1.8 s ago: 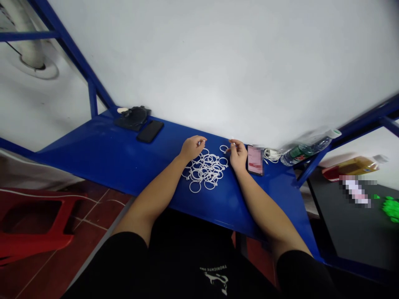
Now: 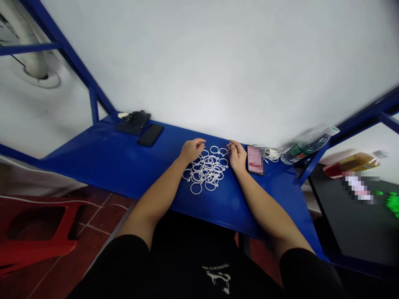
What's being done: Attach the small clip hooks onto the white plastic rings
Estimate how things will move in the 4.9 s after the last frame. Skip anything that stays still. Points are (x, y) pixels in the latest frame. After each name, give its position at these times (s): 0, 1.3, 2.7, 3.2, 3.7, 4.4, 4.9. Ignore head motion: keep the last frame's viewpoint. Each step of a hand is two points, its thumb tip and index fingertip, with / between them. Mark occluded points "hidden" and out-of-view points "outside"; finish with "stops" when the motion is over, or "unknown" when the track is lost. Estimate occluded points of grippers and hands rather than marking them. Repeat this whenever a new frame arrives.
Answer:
pile of white plastic rings: (206, 171) (212, 166) (210, 162) (212, 152) (213, 147) (212, 142) (212, 142)
left hand: (202, 145)/(206, 142) (208, 178)/(210, 155) (204, 178)/(204, 152) (208, 168)/(207, 145) (210, 161)/(206, 140) (204, 148)/(205, 147) (206, 144)/(210, 153)
right hand: (233, 145)/(229, 141) (219, 154)/(220, 143) (209, 195)/(211, 161) (210, 169)/(216, 147) (210, 162)/(218, 145) (207, 163)/(205, 162) (207, 161)/(202, 159)

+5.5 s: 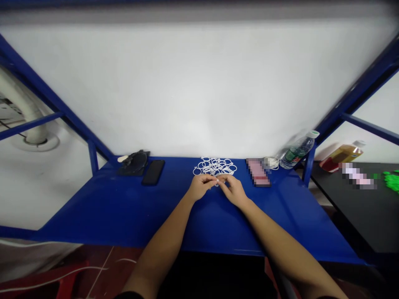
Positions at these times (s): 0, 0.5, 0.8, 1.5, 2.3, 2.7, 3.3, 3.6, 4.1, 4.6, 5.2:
white plastic ring: (217, 182) (217, 181) (218, 183) (215, 199) (216, 202) stops
white plastic ring: hidden hidden hidden (221, 178) (220, 179) (221, 181) (219, 187) (219, 196) stops
left hand: (218, 182)/(218, 181) (217, 181)/(217, 180) (216, 180)/(216, 181) (217, 199)/(218, 199) (210, 179)/(212, 179) (216, 180)/(218, 179) (215, 182)/(214, 182) (204, 178)/(206, 174) (202, 176)/(204, 175) (215, 178)/(217, 177) (217, 178)/(216, 181)
right hand: (219, 182)/(217, 181) (218, 180)/(217, 181) (218, 180)/(217, 181) (225, 178)/(223, 177) (218, 182)/(214, 176) (218, 181)/(216, 180) (217, 183)/(219, 186) (214, 197)/(217, 199) (218, 185)/(217, 186) (219, 181)/(215, 175) (220, 180)/(217, 181)

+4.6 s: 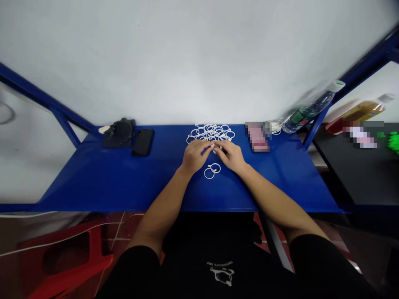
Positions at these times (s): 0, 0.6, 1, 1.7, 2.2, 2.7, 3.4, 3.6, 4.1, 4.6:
white plastic ring: (215, 149) (214, 150) (211, 151) (214, 172) hidden hidden hidden hidden hidden hidden
white plastic ring: hidden hidden hidden (220, 143) (223, 144) (214, 149) (214, 151) (214, 149) (212, 164) (215, 167)
left hand: (210, 146)/(212, 145) (213, 146)/(212, 149) (207, 147)/(207, 148) (218, 172)/(217, 170) (215, 156)/(213, 157) (212, 147)/(213, 146) (212, 148)/(213, 151) (211, 147)/(213, 148) (213, 162)/(216, 162) (221, 167)/(219, 164)
right hand: (215, 149)/(210, 143) (216, 148)/(213, 149) (221, 141)/(218, 141) (221, 149)/(217, 148) (221, 142)/(219, 141) (214, 148)/(213, 148) (214, 149)/(215, 151) (214, 149)/(213, 150) (225, 142)/(224, 142) (233, 146)/(227, 144)

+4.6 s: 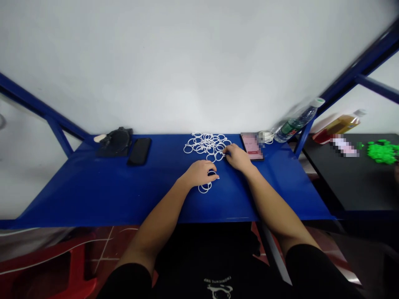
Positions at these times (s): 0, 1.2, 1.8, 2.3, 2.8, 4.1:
white plastic ring: (219, 156) (212, 159) (211, 158) (209, 157) (209, 160) (210, 169)
left hand: (218, 176)/(216, 173) (212, 160)/(214, 156) (204, 158)/(203, 158) (210, 163)/(209, 158) (209, 163)/(211, 154) (214, 168)/(215, 165)
right hand: (229, 155)/(224, 153) (214, 157)/(213, 159) (215, 154)/(214, 154) (215, 160)/(211, 153) (214, 160)/(212, 160) (230, 146)/(227, 140)

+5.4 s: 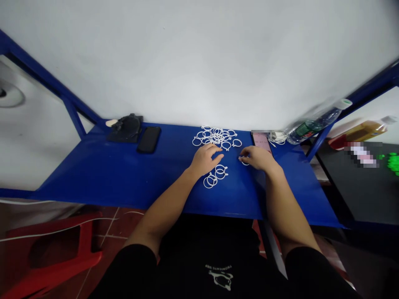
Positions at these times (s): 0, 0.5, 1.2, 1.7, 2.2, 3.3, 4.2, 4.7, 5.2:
white plastic ring: (244, 160) (226, 154) (224, 155) (219, 162) (218, 165) hidden hidden hidden hidden
white plastic ring: (237, 143) (237, 143) (237, 143) (236, 144) (234, 147) (219, 158) (216, 161) stops
white plastic ring: (226, 145) (226, 145) (226, 145) (226, 145) (226, 145) (226, 147) (223, 155) (223, 156) (225, 159)
left hand: (222, 155)/(222, 151) (222, 153)/(223, 154) (221, 153)/(221, 154) (220, 158)/(224, 159) (222, 162)/(222, 162) (217, 148)/(217, 151) (220, 152)/(221, 152) (218, 153)/(219, 155) (216, 151)/(217, 152)
right hand: (241, 158)/(241, 156) (225, 153)/(222, 152) (225, 154)/(221, 154) (236, 150)/(232, 143) (232, 150)/(229, 148) (230, 151)/(225, 148) (222, 154)/(222, 154) (223, 150)/(221, 150) (223, 151)/(221, 152)

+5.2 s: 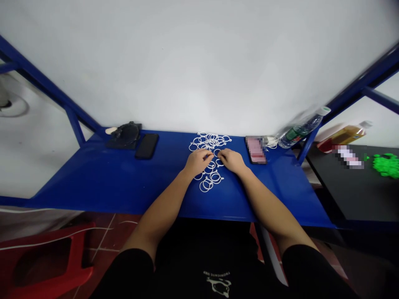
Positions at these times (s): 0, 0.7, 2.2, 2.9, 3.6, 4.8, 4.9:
white plastic ring: (217, 153) (218, 151) (203, 158) hidden hidden hidden hidden
white plastic ring: (193, 147) (193, 147) (193, 149) (214, 152) (216, 154) (218, 158) (217, 158)
left hand: (212, 155)/(213, 156) (213, 158)/(214, 156) (197, 152)/(195, 153) (212, 158)/(215, 156) (213, 160)/(213, 156) (216, 156)/(217, 153) (216, 155)/(217, 154)

